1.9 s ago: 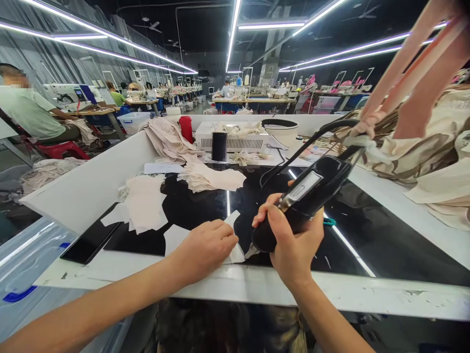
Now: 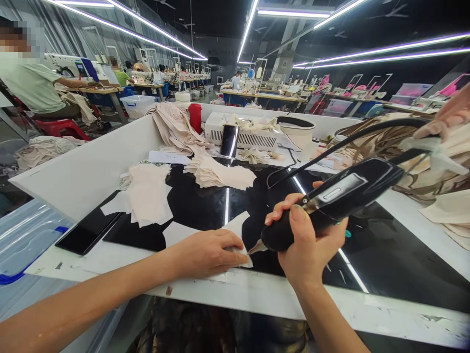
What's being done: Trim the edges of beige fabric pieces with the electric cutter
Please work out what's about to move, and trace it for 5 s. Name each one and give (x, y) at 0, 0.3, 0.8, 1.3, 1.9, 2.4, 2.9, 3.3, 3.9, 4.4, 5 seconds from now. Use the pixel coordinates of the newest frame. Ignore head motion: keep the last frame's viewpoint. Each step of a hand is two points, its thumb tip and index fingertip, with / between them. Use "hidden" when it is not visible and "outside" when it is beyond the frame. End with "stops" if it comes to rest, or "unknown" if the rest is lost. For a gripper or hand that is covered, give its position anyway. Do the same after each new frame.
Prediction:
black electric cutter: (332, 202) (334, 198) (321, 196) (330, 199) (325, 196) (312, 189) (309, 188) (309, 188) (304, 182) (291, 177) (282, 171)
beige fabric piece: (211, 242) (212, 241) (213, 251) (218, 260) (218, 262) (217, 264) (218, 268) (215, 266) stops
left hand: (239, 262)/(249, 263) (236, 261)/(249, 262) (240, 272)/(251, 264) (233, 260)/(239, 250) (234, 262)/(242, 254) (233, 261)/(242, 254) (238, 261)/(241, 253) (232, 242)/(238, 244) (228, 247)/(238, 247) stops
right hand: (288, 201)/(315, 187) (290, 197)/(317, 186) (281, 197)/(307, 187) (284, 203)/(315, 186) (283, 199)/(313, 183) (275, 192)/(304, 181) (274, 193)/(303, 180) (274, 195)/(300, 182) (274, 188)/(302, 177) (268, 183)/(295, 175) (264, 176)/(288, 171)

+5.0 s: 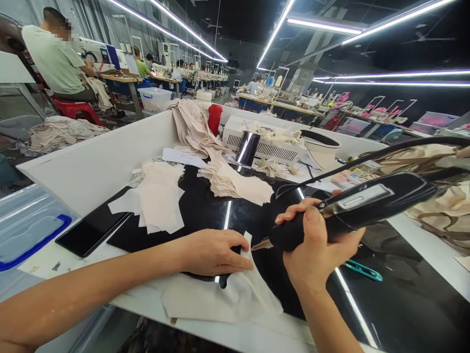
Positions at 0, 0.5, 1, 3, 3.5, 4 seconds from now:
black electric cutter: (352, 209) (371, 210) (448, 223) stops
beige fabric piece: (226, 296) (225, 294) (220, 273) (236, 184) (238, 184) (244, 185)
left hand: (243, 270)/(253, 270) (243, 261)/(254, 258) (238, 244)/(239, 249) (224, 160)/(221, 162) (232, 174)/(232, 173) (165, 171)/(161, 167)
right hand: (305, 202)/(334, 199) (314, 201)/(341, 207) (349, 255)/(353, 246) (259, 184)/(258, 180) (245, 192)/(240, 188) (235, 207)/(229, 204)

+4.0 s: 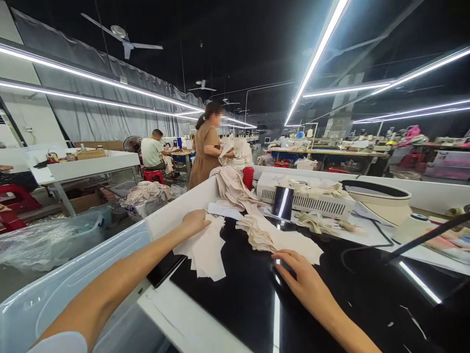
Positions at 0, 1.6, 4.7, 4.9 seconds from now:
beige fabric piece: (207, 246) outside outside outside
left hand: (211, 221)/(207, 217) (257, 288)/(241, 313) outside (282, 344)/(281, 341)
right hand: (276, 263)/(270, 259) (254, 332)/(256, 328) outside outside/(288, 344)

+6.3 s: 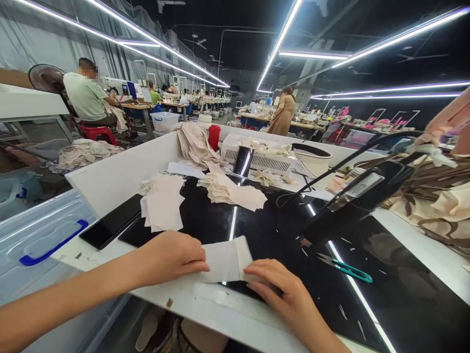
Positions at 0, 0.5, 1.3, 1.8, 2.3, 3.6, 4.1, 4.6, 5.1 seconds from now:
black electric cutter: (355, 201) (355, 201) (322, 197) (317, 196) (318, 198) (320, 198) (319, 199) (317, 198) (334, 196)
beige fabric piece: (220, 262) (233, 269) (226, 275) (226, 274) (226, 276) (224, 276) (222, 276) (220, 274) (222, 266)
left hand: (207, 266)/(197, 269) (251, 267)/(249, 268) (268, 282)/(263, 283) (267, 280)/(265, 281) (267, 282)/(266, 280) (258, 278)/(263, 279) (257, 274)/(259, 284) (258, 273)/(263, 279) (251, 260)/(258, 260)
right hand: (249, 280)/(242, 275) (338, 247)/(346, 239) (310, 203)/(321, 195) (310, 203)/(314, 194) (308, 208)/(313, 197) (305, 209)/(312, 203) (302, 207)/(311, 203) (302, 209)/(307, 199) (309, 207)/(319, 199)

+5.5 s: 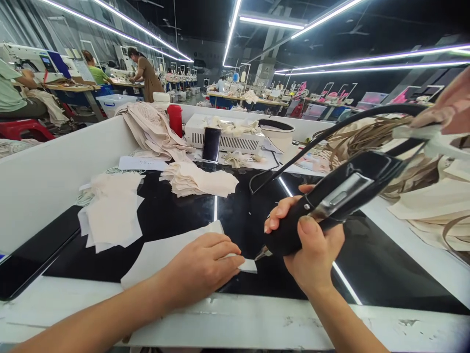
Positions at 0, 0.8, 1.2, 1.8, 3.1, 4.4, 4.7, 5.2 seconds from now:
black electric cutter: (332, 200) (322, 202) (321, 201) (324, 203) (339, 215) (325, 203) (310, 197) (317, 199)
left hand: (239, 267)/(244, 262) (243, 282)/(247, 263) (245, 283)/(248, 263) (243, 281)/(247, 264) (233, 260)/(238, 264) (229, 257)/(231, 266) stops
right hand: (299, 213)/(303, 192) (290, 213)/(296, 192) (290, 211)/(295, 194) (291, 212)/(298, 195) (302, 226)/(306, 202) (289, 209)/(299, 190) (276, 208)/(286, 190) (281, 208)/(292, 190)

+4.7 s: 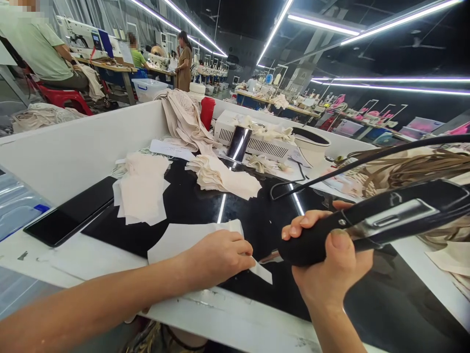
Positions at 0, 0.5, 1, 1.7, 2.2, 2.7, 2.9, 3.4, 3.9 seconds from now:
black electric cutter: (373, 221) (382, 225) (379, 225) (397, 236) (405, 239) (396, 239) (410, 247) (398, 238) (383, 227)
beige fabric piece: (203, 245) (202, 244) (201, 243) (201, 244) (200, 243) (200, 243) (200, 242) (214, 243) (221, 268)
left hand: (246, 260)/(247, 267) (245, 259)/(246, 267) (245, 260)/(246, 267) (245, 259)/(247, 266) (244, 260)/(248, 267) (243, 259)/(250, 266) (243, 259)/(248, 265) (245, 246)/(250, 247) (232, 256)/(231, 263)
right hand: (325, 223)/(336, 206) (332, 225)/(343, 208) (334, 226)/(343, 209) (347, 237)/(359, 217) (353, 241)/(358, 218) (340, 238)/(349, 218) (352, 247)/(361, 223) (345, 235)/(356, 219) (349, 219)/(349, 221)

